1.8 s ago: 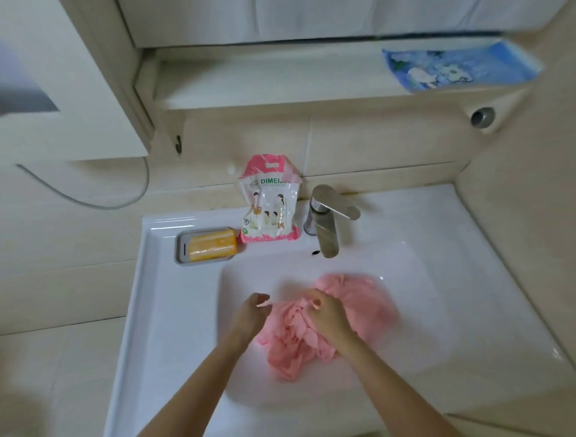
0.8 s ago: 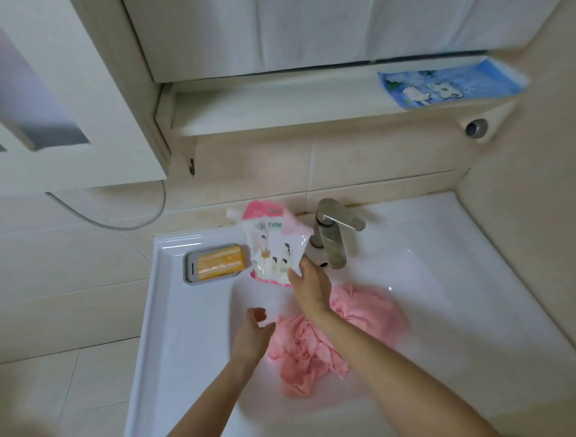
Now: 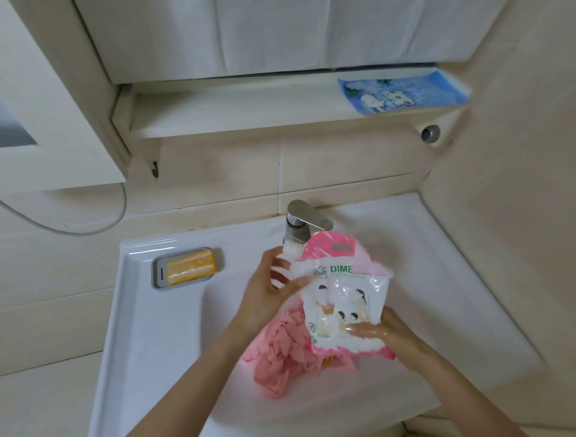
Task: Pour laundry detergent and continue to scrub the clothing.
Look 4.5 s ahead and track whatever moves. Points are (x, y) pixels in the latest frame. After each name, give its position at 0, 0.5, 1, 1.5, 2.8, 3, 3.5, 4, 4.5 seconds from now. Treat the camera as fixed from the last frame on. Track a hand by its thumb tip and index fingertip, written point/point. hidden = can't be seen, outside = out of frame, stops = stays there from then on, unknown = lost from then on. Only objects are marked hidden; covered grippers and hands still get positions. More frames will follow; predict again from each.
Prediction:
pink and white detergent pouch: (345, 296) (361, 295) (365, 293) (368, 282) (350, 247) (350, 245) (359, 255) (365, 251) (353, 241)
small white screw cap: (291, 250) (303, 250) (302, 256) (300, 255) (284, 271) (283, 269) (289, 267) (290, 261) (289, 267)
left hand: (315, 280)/(293, 251) (304, 248)/(305, 251) (307, 257)/(309, 253) (310, 249)/(301, 257) (282, 282)/(286, 270) (284, 279)/(286, 267) (286, 272)/(292, 264) (291, 269)/(294, 258) (287, 278)/(291, 263)
right hand: (346, 335)/(341, 309) (379, 332)/(367, 315) (389, 329)/(379, 316) (394, 313)/(388, 300) (387, 248)/(382, 233) (388, 250)/(386, 239) (393, 273)/(402, 268) (395, 273)/(395, 269) (393, 226)/(387, 222)

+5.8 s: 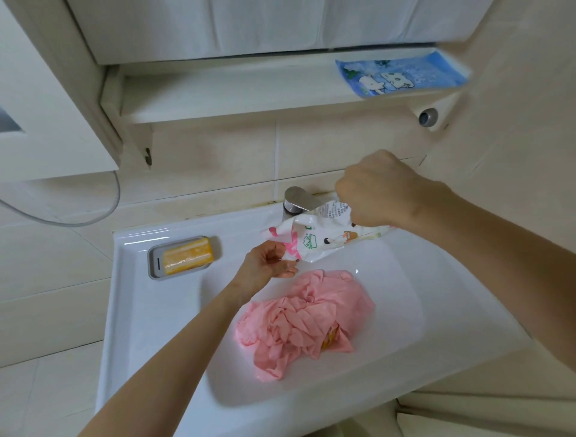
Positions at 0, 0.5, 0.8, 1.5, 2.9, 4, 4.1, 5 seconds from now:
pink and white detergent pouch: (328, 232) (327, 224) (342, 222) (355, 223) (325, 225) (356, 227) (357, 231) (339, 219)
small white screw cap: (286, 259) (279, 253) (278, 249) (282, 250) (289, 257) (284, 246) stops
left hand: (289, 269)/(286, 259) (283, 261)/(277, 255) (280, 256)/(280, 247) (284, 259)/(288, 247) (292, 265)/(292, 255) (285, 250)/(287, 239) (286, 249)/(287, 237) (288, 253)/(288, 244)
right hand: (357, 193)/(361, 199) (364, 188)/(360, 193) (375, 219)/(366, 203) (389, 232)/(396, 226) (358, 185)/(356, 187) (384, 249)/(387, 239) (385, 252)/(389, 248) (382, 182)/(374, 183)

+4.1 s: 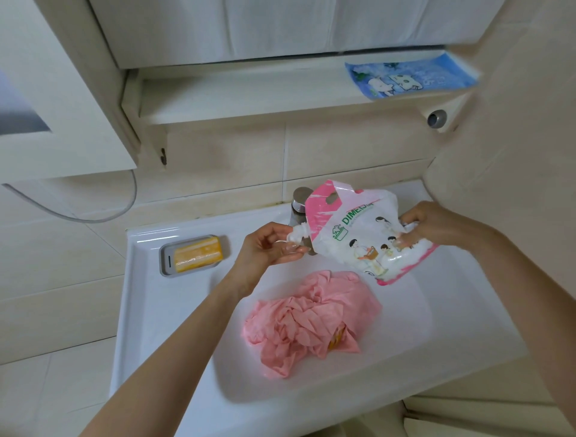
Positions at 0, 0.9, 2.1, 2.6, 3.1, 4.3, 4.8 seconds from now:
pink and white detergent pouch: (364, 231) (348, 219) (344, 200) (351, 197) (350, 200) (331, 204) (331, 202)
left hand: (294, 248)/(295, 236) (297, 252)/(296, 244) (290, 244)/(292, 234) (289, 242)/(289, 231) (289, 244)/(290, 232) (297, 250)/(296, 242) (294, 252)/(288, 246)
right hand: (393, 252)/(397, 248) (390, 182)/(383, 184) (390, 163)/(382, 173) (388, 190)/(369, 178) (386, 175)/(365, 169) (359, 164)/(359, 163) unknown

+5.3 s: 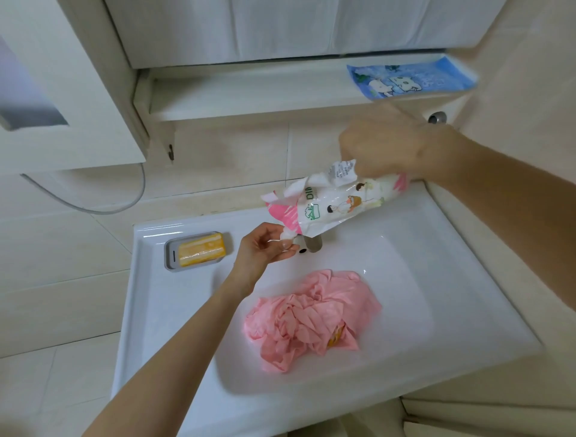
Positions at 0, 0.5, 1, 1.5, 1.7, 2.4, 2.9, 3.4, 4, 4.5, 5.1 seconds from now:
pink and white detergent pouch: (331, 198) (357, 209) (363, 241) (359, 255) (355, 260) (333, 269) (330, 271) (325, 273) (325, 267) (326, 270) (322, 257)
small white screw cap: (287, 239) (290, 231) (293, 226) (295, 229) (296, 230) (298, 234) (292, 237) (291, 245) (285, 236) (289, 232) (291, 229)
left hand: (287, 246)/(286, 237) (290, 236)/(291, 226) (295, 233)/(293, 224) (286, 255)/(275, 244) (288, 261)/(281, 249) (300, 225)/(283, 249) (289, 227)/(285, 237) (296, 242)/(286, 248) (298, 230)/(281, 232) (292, 226)/(285, 235) (305, 229)/(293, 238)
right hand: (365, 158)/(366, 161) (392, 218)/(393, 209) (374, 274)/(373, 260) (370, 283)/(363, 273) (365, 288)/(357, 278) (350, 296)/(350, 288) (346, 302)/(348, 297) (339, 302)/(339, 293) (339, 298)/(338, 290) (336, 293)/(334, 286) (315, 268)/(341, 216)

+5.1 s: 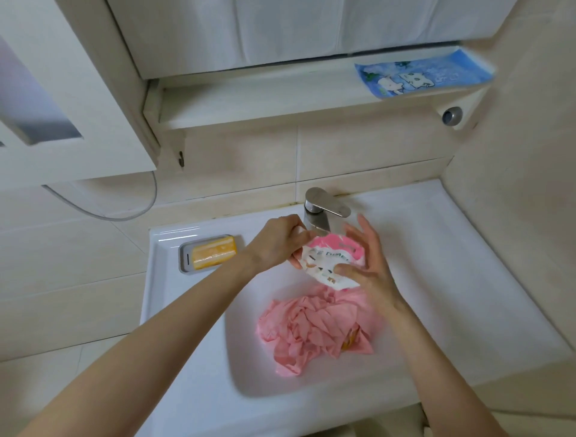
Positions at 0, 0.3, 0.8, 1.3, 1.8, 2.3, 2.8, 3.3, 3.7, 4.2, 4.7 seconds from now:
pink and white detergent pouch: (333, 259) (315, 270) (312, 270) (319, 281) (314, 276) (274, 224) (274, 202) stops
small white screw cap: (300, 232) (298, 233) (295, 235) (298, 242) (295, 241) (239, 193) (242, 180) stops
pink garment: (315, 328) (315, 328) (315, 328) (315, 328) (315, 328) (315, 328) (315, 328) (324, 321) (325, 324) (324, 313) (320, 318)
left hand: (314, 232)/(302, 241) (308, 226)/(296, 238) (292, 226)/(280, 243) (303, 234)/(289, 255) (298, 239)/(288, 244) (272, 249)/(265, 236) (270, 260)/(255, 242) (322, 347)/(307, 310) (318, 333)/(309, 320) (308, 320)/(309, 294) (322, 344)/(304, 318)
right hand: (325, 271)/(351, 218) (295, 250)/(305, 250) (295, 252)/(301, 259) (297, 256)/(313, 261) (294, 254)/(311, 259) (240, 201)/(254, 203) (293, 267)/(282, 249) (319, 305)/(321, 291) (323, 315)/(323, 309) (323, 287)/(330, 297) (318, 294)/(332, 286)

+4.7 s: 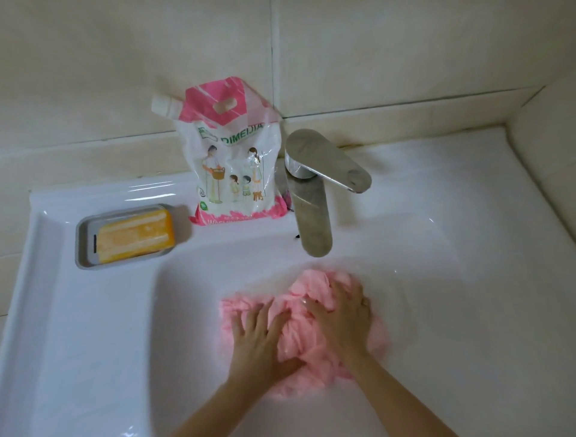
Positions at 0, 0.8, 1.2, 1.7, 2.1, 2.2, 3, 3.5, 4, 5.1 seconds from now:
pink garment: (302, 332) (294, 339) (298, 334) (299, 335) (297, 336) (300, 337) (282, 337) (274, 342) (266, 352) (274, 346)
left hand: (303, 367)/(282, 322) (279, 345)/(276, 323) (287, 345)/(278, 326) (285, 350)/(278, 321) (275, 330)/(277, 317) (282, 337)/(277, 319) (305, 339)/(305, 335) (303, 390)/(272, 334) (272, 343)/(270, 327) (279, 343)/(274, 342)
right hand: (303, 297)/(324, 279) (269, 315)/(283, 303) (297, 282)/(302, 292) (286, 286)/(290, 295) (282, 305)/(283, 315) (288, 297)/(292, 301) (261, 373)/(271, 363) (300, 302)/(311, 284) (263, 339)/(280, 317) (306, 271)/(319, 261)

